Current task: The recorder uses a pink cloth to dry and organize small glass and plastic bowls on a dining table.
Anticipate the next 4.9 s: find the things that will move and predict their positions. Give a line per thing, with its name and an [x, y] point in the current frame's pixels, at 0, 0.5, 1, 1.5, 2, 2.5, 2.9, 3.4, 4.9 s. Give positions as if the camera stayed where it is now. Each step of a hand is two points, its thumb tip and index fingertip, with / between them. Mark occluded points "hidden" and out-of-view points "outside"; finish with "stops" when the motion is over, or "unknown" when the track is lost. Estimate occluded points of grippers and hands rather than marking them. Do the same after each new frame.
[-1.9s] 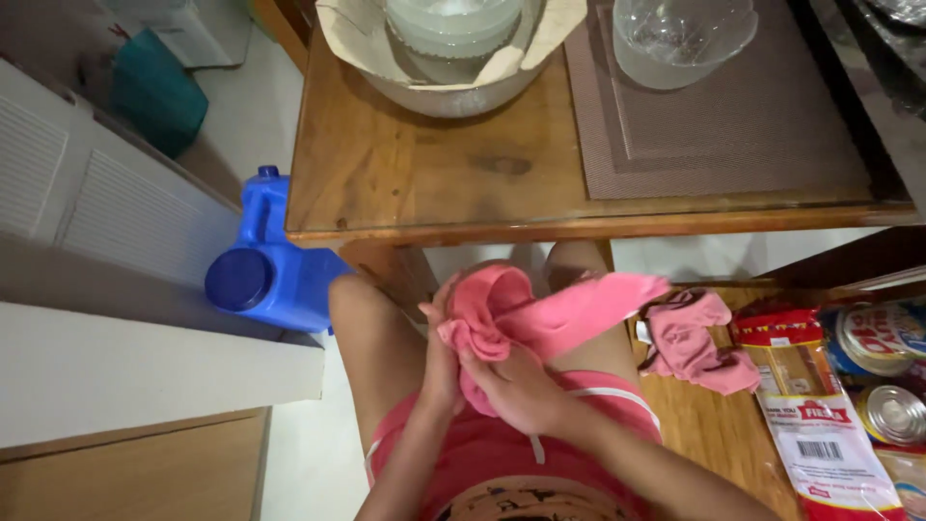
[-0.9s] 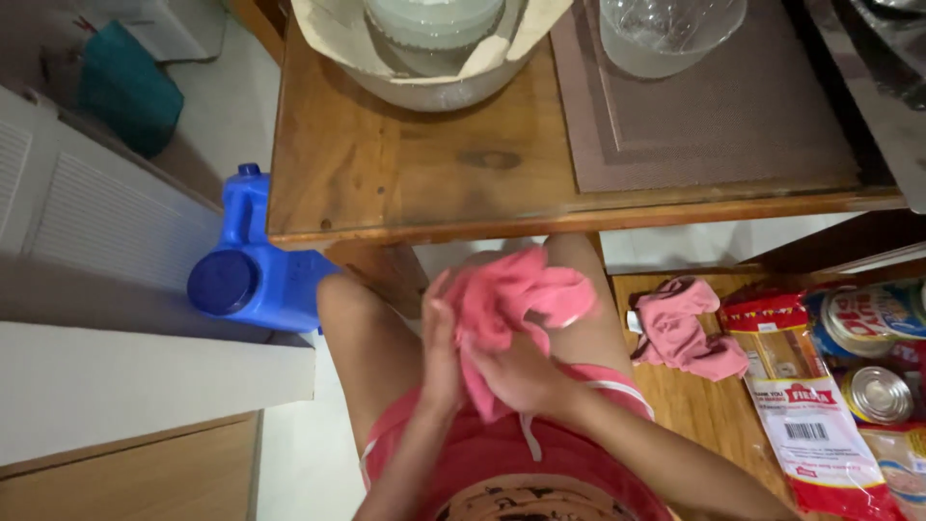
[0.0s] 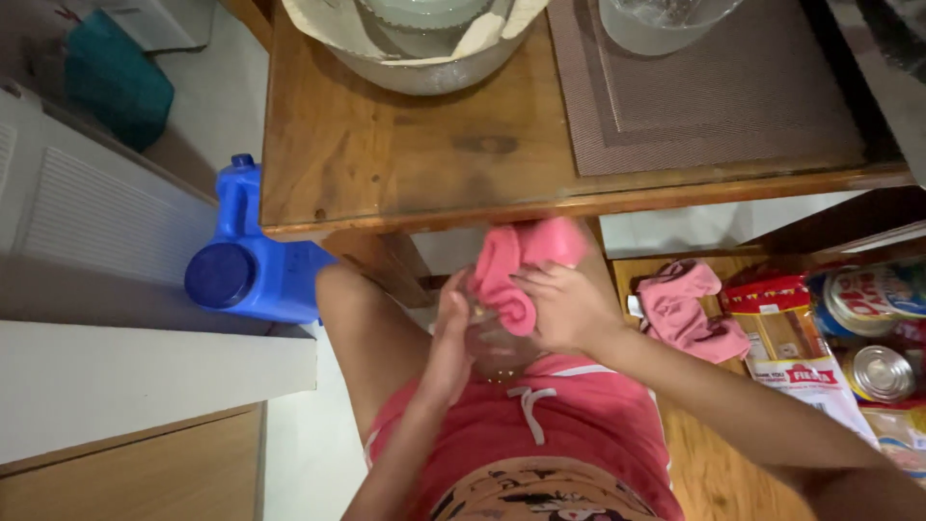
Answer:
pink cloth: [518, 268] [554, 313] [566, 309] [510, 299] [502, 285] [532, 285] [531, 324] [540, 307] [537, 259]
small clear glass bowl: [495, 336] [505, 334] [504, 305] [493, 313] [490, 313] [488, 313] [481, 299] [485, 328] [496, 276]
left hand: [450, 292]/[470, 271] [444, 283]/[493, 268] [478, 313]/[487, 308] [476, 301]/[486, 284] [466, 296]/[487, 290] [450, 306]/[477, 323] [431, 304]/[452, 312] [464, 284]/[497, 286] [454, 271]/[447, 224]
right hand: [515, 339]/[512, 285] [542, 335]/[549, 328] [583, 303]/[572, 288] [495, 292]/[527, 273] [487, 320]/[497, 282] [539, 297]/[522, 288] [524, 309]/[533, 283] [544, 329]/[534, 296] [529, 259]/[533, 244]

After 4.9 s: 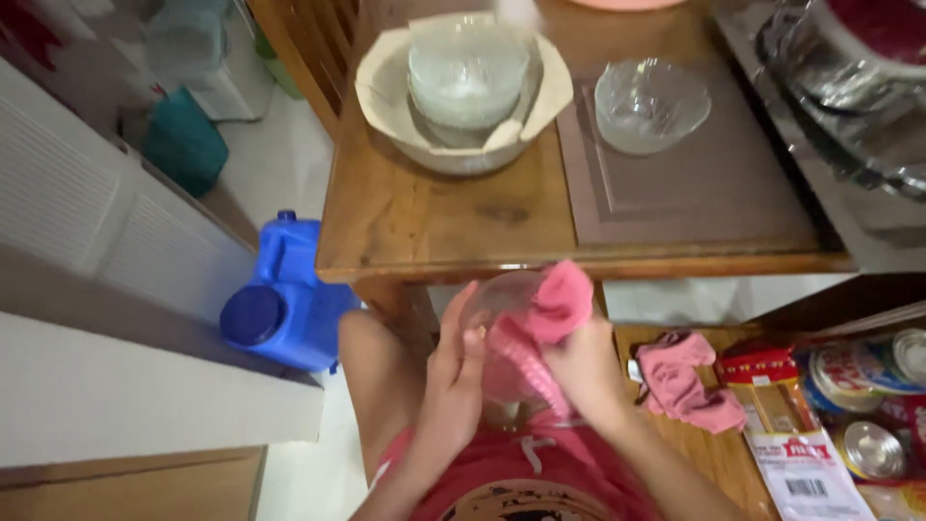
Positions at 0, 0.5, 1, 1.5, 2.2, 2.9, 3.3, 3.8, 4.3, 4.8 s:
pink cloth: [547, 326] [604, 218] [555, 191] [598, 173] [622, 260] [641, 350] [519, 363] [509, 358] [507, 368] [506, 371]
small clear glass bowl: [511, 336] [492, 148] [470, 69] [472, 79] [474, 102] stops
small clear glass bowl: [650, 106] [650, 106] [650, 106] [650, 106] [650, 106] [491, 386] [491, 403] [491, 421] [490, 435] [491, 426]
left hand: [475, 330]/[470, 289] [433, 127]/[441, 101] [428, 32]/[425, 42] [420, 69]/[399, 31] [539, 209]/[532, 200] [427, 361]/[451, 331] [439, 386]/[489, 359] [464, 369]/[478, 345] [465, 358]/[475, 342] [452, 359]/[473, 340]
right hand: [539, 325]/[543, 312] [629, 152]/[619, 131] [532, 81]/[534, 84] [634, 61]/[624, 78] [625, 230]/[645, 238] [616, 358]/[611, 353] [461, 405]/[461, 429] [518, 415]/[529, 421] [512, 427]/[521, 443] [516, 436]/[543, 451]

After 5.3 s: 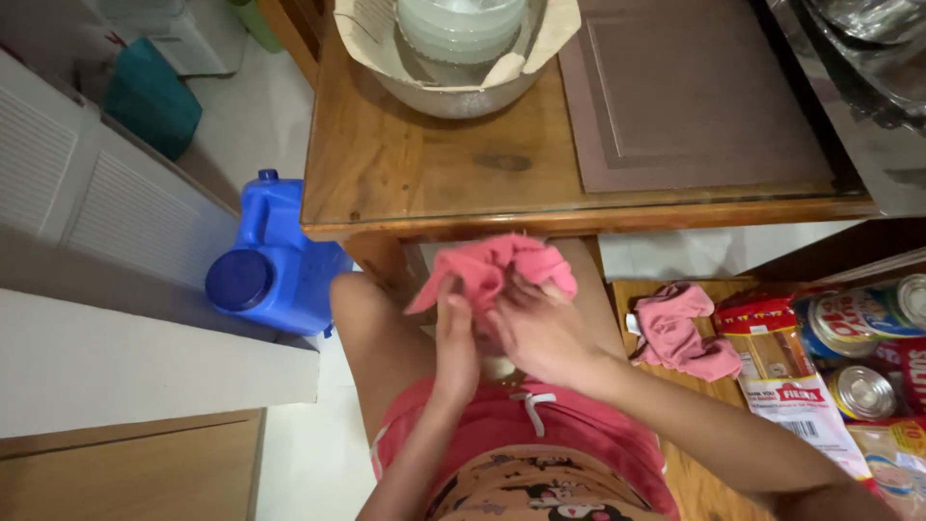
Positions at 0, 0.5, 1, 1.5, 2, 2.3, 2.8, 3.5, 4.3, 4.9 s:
pink cloth: [495, 272] [513, 263] [495, 315] [589, 294] [534, 308] [544, 300] [548, 297] [560, 315] [566, 310] [547, 299]
small clear glass bowl: [492, 336] [497, 329] [482, 344] [507, 314] [506, 314] [517, 314] [512, 305] [527, 269] [507, 338] hidden
left hand: [452, 295]/[455, 268] [464, 287]/[473, 270] [446, 294]/[459, 287] [470, 302]/[490, 308] [486, 288]/[512, 293] [491, 297]/[511, 303] [480, 288]/[510, 299] [471, 275]/[498, 307] [484, 303]/[522, 297] [490, 296]/[504, 275]
right hand: [496, 317]/[498, 309] [515, 311]/[515, 288] [502, 352]/[507, 346] [592, 304]/[614, 280] [529, 294]/[541, 267] [536, 289]/[534, 280] [556, 289]/[552, 283] [539, 332]/[537, 304] [578, 321]/[565, 301] [513, 333]/[505, 302]

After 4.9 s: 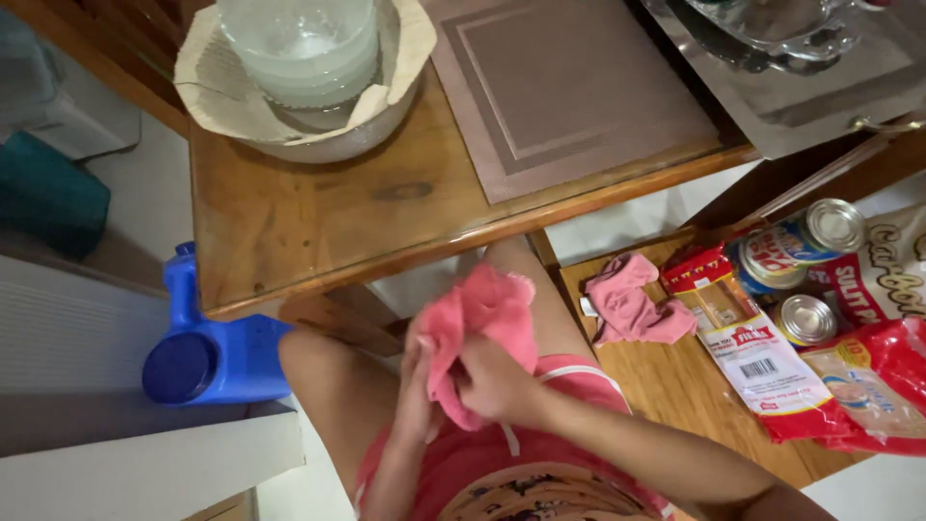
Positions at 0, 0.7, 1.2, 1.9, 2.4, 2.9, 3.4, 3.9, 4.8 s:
pink cloth: [477, 330] [499, 351] [458, 338] [453, 349] [470, 356] [508, 353] [494, 306] [542, 318] [810, 451]
small clear glass bowl: hidden hidden [458, 386] [441, 369] [459, 368] [474, 367] [479, 356] [501, 322] [644, 364]
left hand: [421, 339]/[437, 311] [440, 352]/[451, 327] [428, 355]/[429, 324] [374, 358]/[409, 318] [391, 350]/[442, 336] [424, 363]/[439, 354] [442, 354]/[457, 353] [456, 338]/[478, 334] [574, 343]/[585, 346]
right hand: [450, 372]/[437, 343] [449, 361]/[445, 344] [476, 363]/[467, 342] [488, 403]/[479, 386] [467, 456]/[452, 416] [524, 285]/[512, 298] [489, 327]/[485, 311] [515, 352]/[512, 322] [857, 433]/[846, 430]

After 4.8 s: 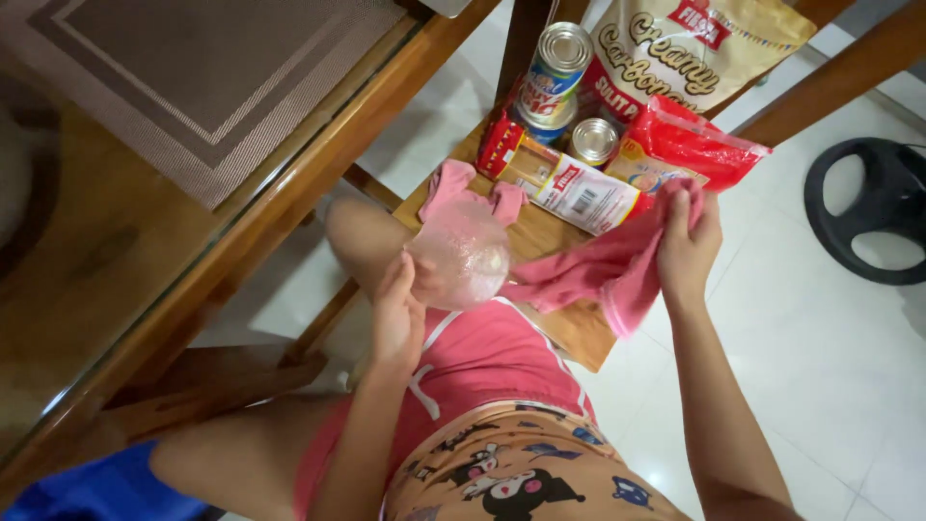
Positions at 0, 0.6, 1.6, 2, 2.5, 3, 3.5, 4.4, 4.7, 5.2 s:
pink cloth: [615, 268] [561, 253] stops
small clear glass bowl: [460, 256] [400, 244] outside outside outside outside outside stops
left hand: [406, 261]/[418, 258] [408, 320]/[417, 297] outside outside outside outside outside outside outside outside
right hand: [674, 192]/[667, 192] [458, 278]/[456, 214] outside outside outside outside outside outside outside outside

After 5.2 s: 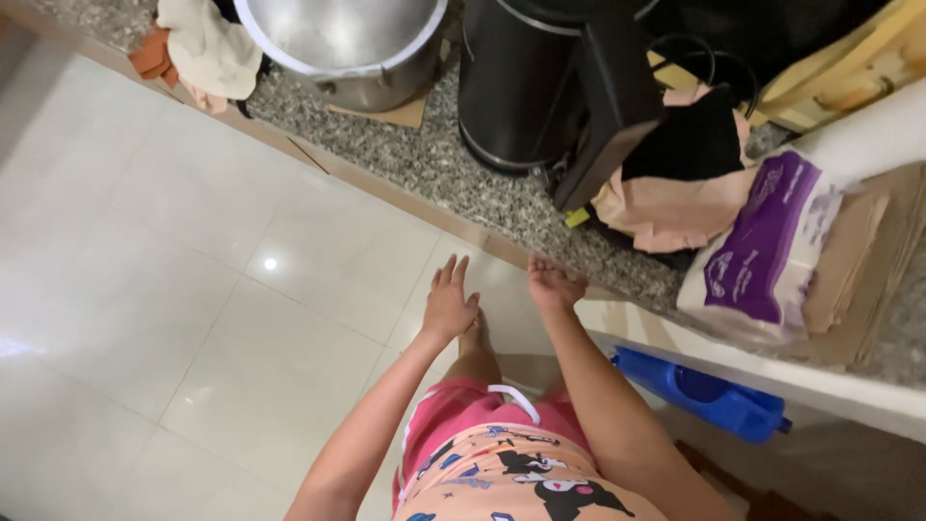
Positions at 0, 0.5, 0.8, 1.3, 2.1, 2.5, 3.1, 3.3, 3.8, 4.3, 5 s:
small clear glass bowl: outside outside outside outside outside outside outside outside outside outside [513, 348]
beige plastic basin with stacked glass bowls: outside outside outside outside outside outside outside outside outside [554, 489] [487, 332]
wooden cabinet door with metal handle: [427, 217] [450, 232] [464, 241] [564, 294] [619, 368] stops
left hand: [476, 297]/[463, 255] [455, 258]/[444, 218] [451, 256]/[447, 227] [450, 329]/[489, 321] [539, 407]/[568, 398] outside/[673, 514] outside outside outside [578, 470]/[594, 467] [467, 293]/[483, 287]
right hand: [588, 281]/[555, 251] [532, 248]/[505, 236] [521, 264]/[506, 253] [503, 319]/[508, 329] [558, 452]/[588, 471] outside outside outside outside outside [516, 396]/[537, 397]

